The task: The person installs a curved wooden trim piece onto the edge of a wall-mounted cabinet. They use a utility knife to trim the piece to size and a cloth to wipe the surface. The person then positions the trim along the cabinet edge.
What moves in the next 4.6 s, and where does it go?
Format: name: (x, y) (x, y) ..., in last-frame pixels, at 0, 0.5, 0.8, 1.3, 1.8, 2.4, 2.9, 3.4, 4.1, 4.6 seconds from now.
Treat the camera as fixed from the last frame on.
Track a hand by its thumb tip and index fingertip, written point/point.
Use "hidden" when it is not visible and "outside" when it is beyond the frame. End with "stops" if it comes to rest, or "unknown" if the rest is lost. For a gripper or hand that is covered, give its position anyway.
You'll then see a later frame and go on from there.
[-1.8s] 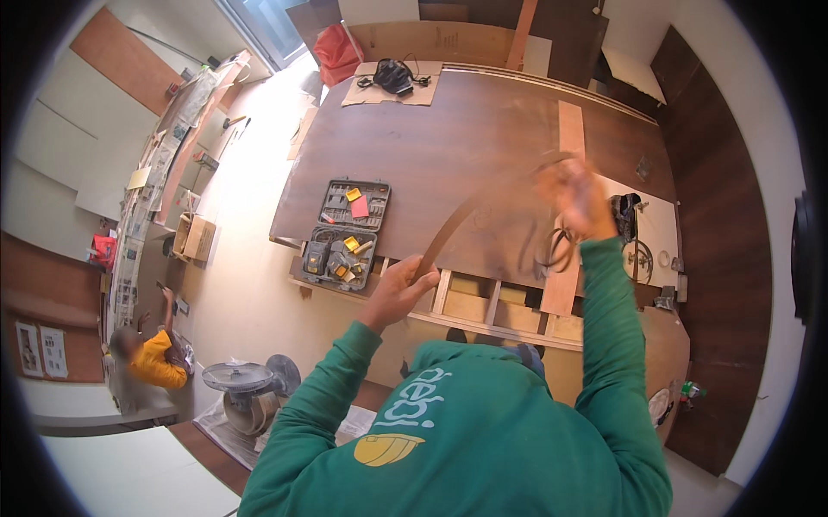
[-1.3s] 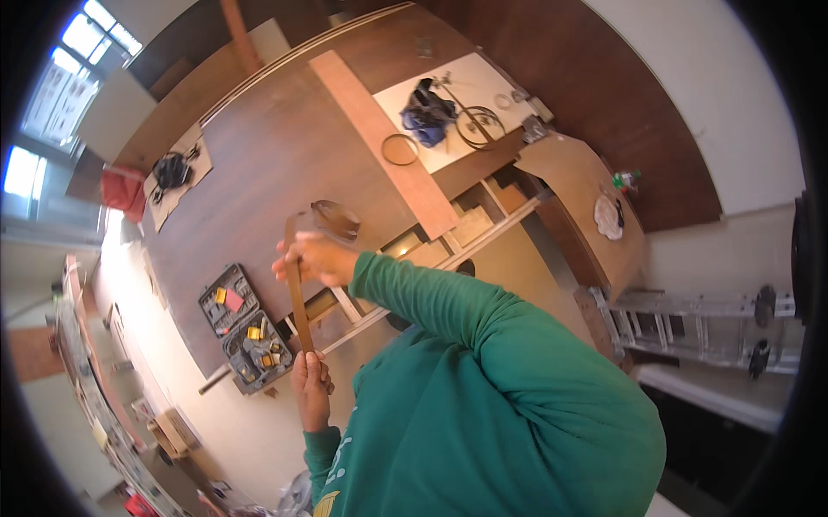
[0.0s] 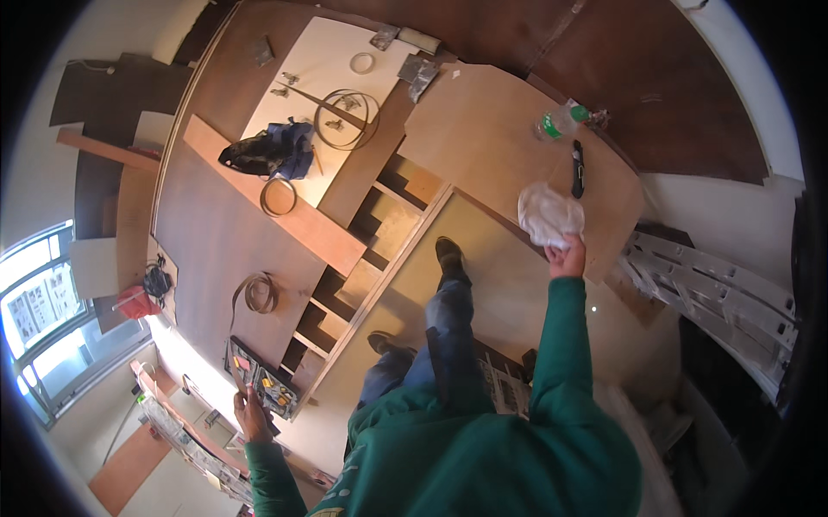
long brown wood-grain edge trim strip: (235, 323) (243, 363) (234, 394) (262, 401) (315, 432) (311, 431) (301, 406) (263, 447) (293, 442) (266, 417)
white cloth: (549, 215) (272, 397) (260, 451) (277, 454) (289, 428) (267, 416) (280, 388) (203, 332) (229, 411) (229, 359)
left hand: (250, 386)/(254, 394) (273, 390)/(273, 379) (282, 431)/(269, 417) (300, 442)/(295, 429) (312, 445)/(317, 444) (314, 457)/(328, 452) (295, 429)/(307, 429) outside (246, 431)/(252, 426) (269, 464)/(282, 461)
right hand: (566, 233)/(564, 228) (297, 369)/(289, 360) (271, 430)/(273, 422) (296, 430)/(297, 430) (293, 403)/(302, 399) (271, 397)/(277, 393) (278, 368)/(285, 362) (184, 333)/(191, 323) (222, 398)/(223, 398) (214, 352)/(218, 343)

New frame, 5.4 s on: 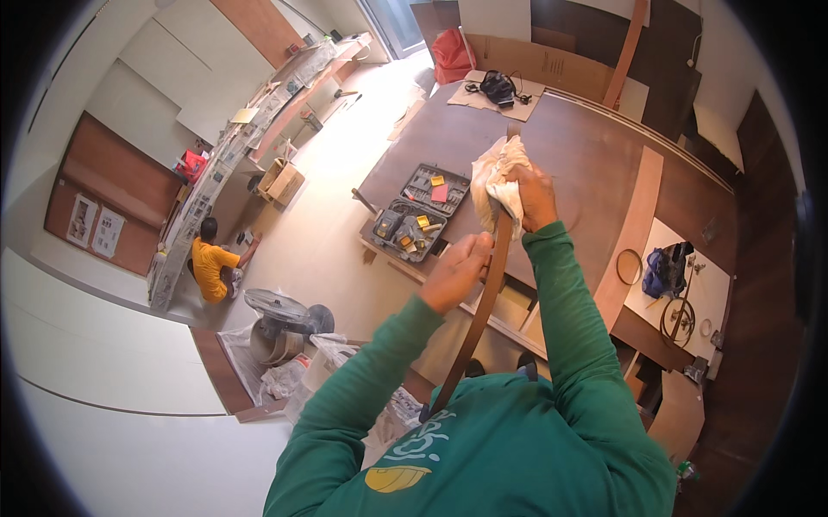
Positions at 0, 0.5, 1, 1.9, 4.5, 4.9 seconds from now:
long brown wood-grain edge trim strip: (493, 282) (465, 313) (529, 256) (488, 305) hidden (404, 269)
white cloth: (498, 181) (504, 183) (587, 131) (528, 128) (636, 213) (505, 270)
left hand: (481, 239)/(493, 247) (495, 229)/(498, 250) (456, 371)/(449, 374) (530, 187)/(537, 205) unknown
right hand: (510, 172)/(503, 162) (508, 169)/(502, 168) (589, 114)/(589, 116) (536, 118)/(525, 109) (649, 185)/(624, 171) (533, 227)/(497, 225)

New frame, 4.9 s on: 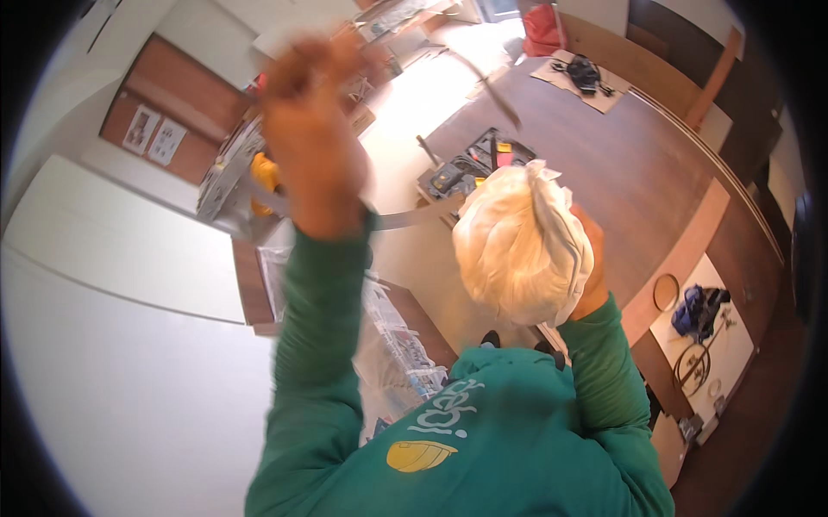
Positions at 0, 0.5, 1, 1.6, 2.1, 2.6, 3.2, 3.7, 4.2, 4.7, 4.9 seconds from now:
long brown wood-grain edge trim strip: (414, 217) (425, 349) (451, 352) (414, 376) (413, 395) (415, 379) (423, 365) (401, 364) (441, 424) (417, 394) (401, 408)
white cloth: (521, 246) (434, 273) (442, 266) (469, 372) (450, 403) (452, 416) (438, 411) (418, 411) (451, 340) (444, 443) (447, 438)
left hand: (315, 42)/(314, 37) (475, 348)/(447, 321) (438, 385)/(411, 358) (422, 422)/(428, 411) (449, 437)/(455, 431) (446, 428)/(455, 415) (436, 422)/(444, 418) (414, 429)/(425, 428) (433, 499)/(441, 511) (426, 449)/(439, 457) (424, 442)/(437, 448)
right hand: (560, 209)/(523, 198) (430, 242)/(418, 241) (426, 226)/(404, 239) (468, 333)/(448, 343) (443, 393)/(437, 385) (449, 408)/(439, 405) (436, 407)/(427, 400) (414, 407)/(407, 403) (446, 329)/(446, 326) (438, 417)/(425, 428) (442, 416)/(430, 426)

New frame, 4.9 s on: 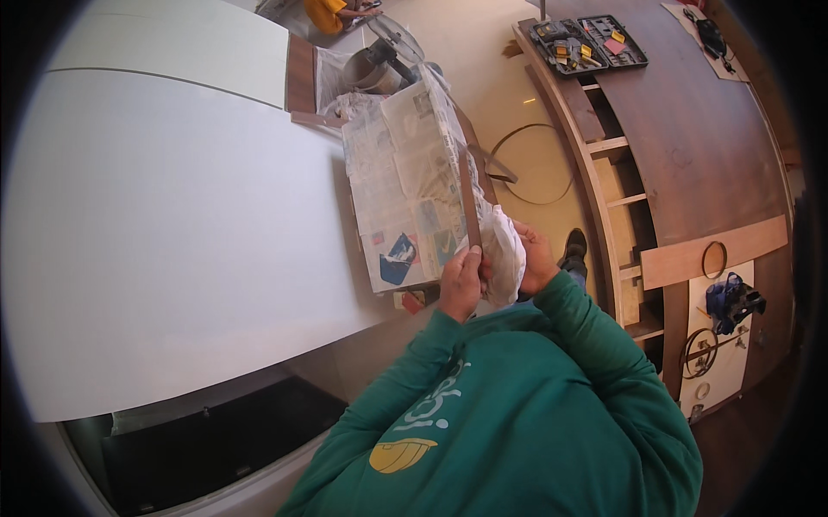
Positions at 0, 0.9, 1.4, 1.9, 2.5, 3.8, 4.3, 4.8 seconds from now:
long brown wood-grain edge trim strip: (468, 194) (493, 207) (484, 210) (472, 282) (481, 202) (496, 286) (468, 321) (505, 266)
white cloth: (502, 256) (510, 273) (478, 271) (477, 238) (481, 255) (517, 213) (501, 241) (536, 213)
left hand: (476, 247)/(486, 264) (496, 263)/(502, 279) (478, 277)/(490, 286) (461, 311)/(464, 332) (480, 264)/(491, 268) (466, 329)/(472, 347) (489, 257)/(494, 272) (481, 280)/(483, 299)
right hand: (508, 226)/(490, 232) (511, 245)/(496, 257) (480, 261)/(474, 264) (476, 225)/(477, 232) (482, 245)/(473, 253) (517, 199)/(520, 205) (500, 235)/(493, 235) (539, 191)/(541, 197)

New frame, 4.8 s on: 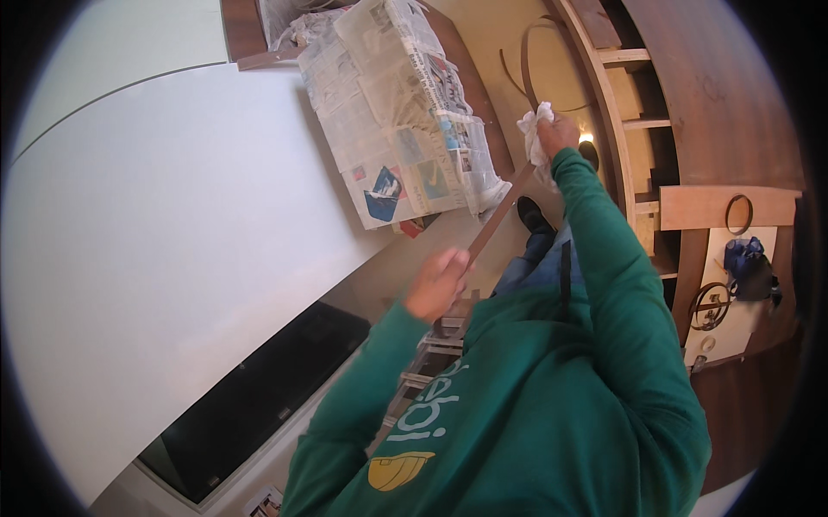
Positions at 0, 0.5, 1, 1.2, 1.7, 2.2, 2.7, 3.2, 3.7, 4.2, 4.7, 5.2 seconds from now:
long brown wood-grain edge trim strip: (498, 217) (485, 243) (526, 203) (529, 213) (491, 243) (522, 201) (507, 218) (489, 246) (528, 188) (509, 203) (572, 96) (554, 91)
white cloth: (537, 138) (505, 163) (542, 156) (558, 141) (513, 153) (544, 127) (523, 104) (504, 113) (557, 72) (521, 60) (571, 5) outside
left hand: (464, 253)/(468, 273) (442, 262)/(455, 273) (514, 219)/(517, 235) (495, 268)/(495, 289) (486, 211)/(505, 225) (502, 235)/(504, 252) (456, 263)/(476, 269) (511, 150)/(516, 164) (484, 270)/(484, 295) (529, 107)/(544, 137) (565, 155)/(563, 193) (517, 59)/(536, 89)
right hand: (538, 113)/(542, 118) (513, 148)/(507, 150) (546, 135)/(547, 139) (563, 114)/(564, 121) (517, 137)/(510, 138) (549, 110)/(546, 112) (533, 85)/(523, 89) (511, 97)/(507, 97) (558, 54)/(557, 53) (526, 43)/(520, 42) outside outside

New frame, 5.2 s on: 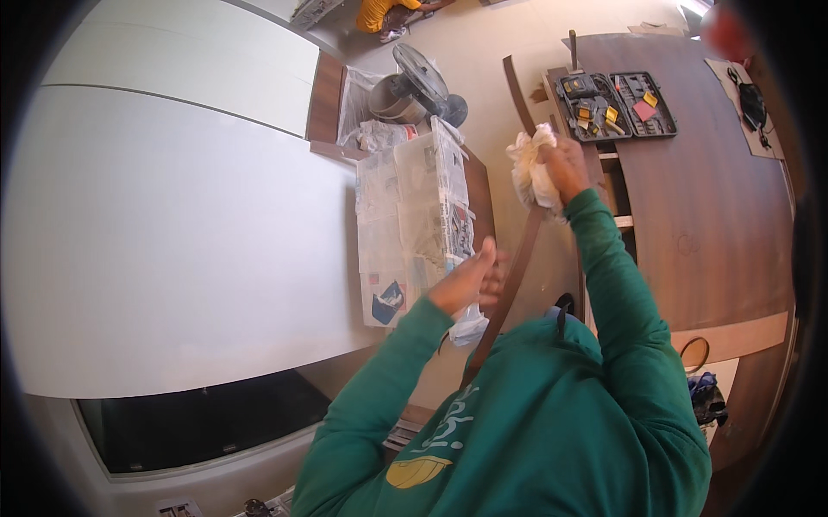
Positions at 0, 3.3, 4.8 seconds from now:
long brown wood-grain edge trim strip: (520, 265) (320, 503) (238, 198)
left hand: (494, 248)/(507, 263) (100, 355)/(95, 353) (267, 462)/(247, 462)
right hand: (542, 149)/(533, 152) (442, 350)/(423, 315) outside

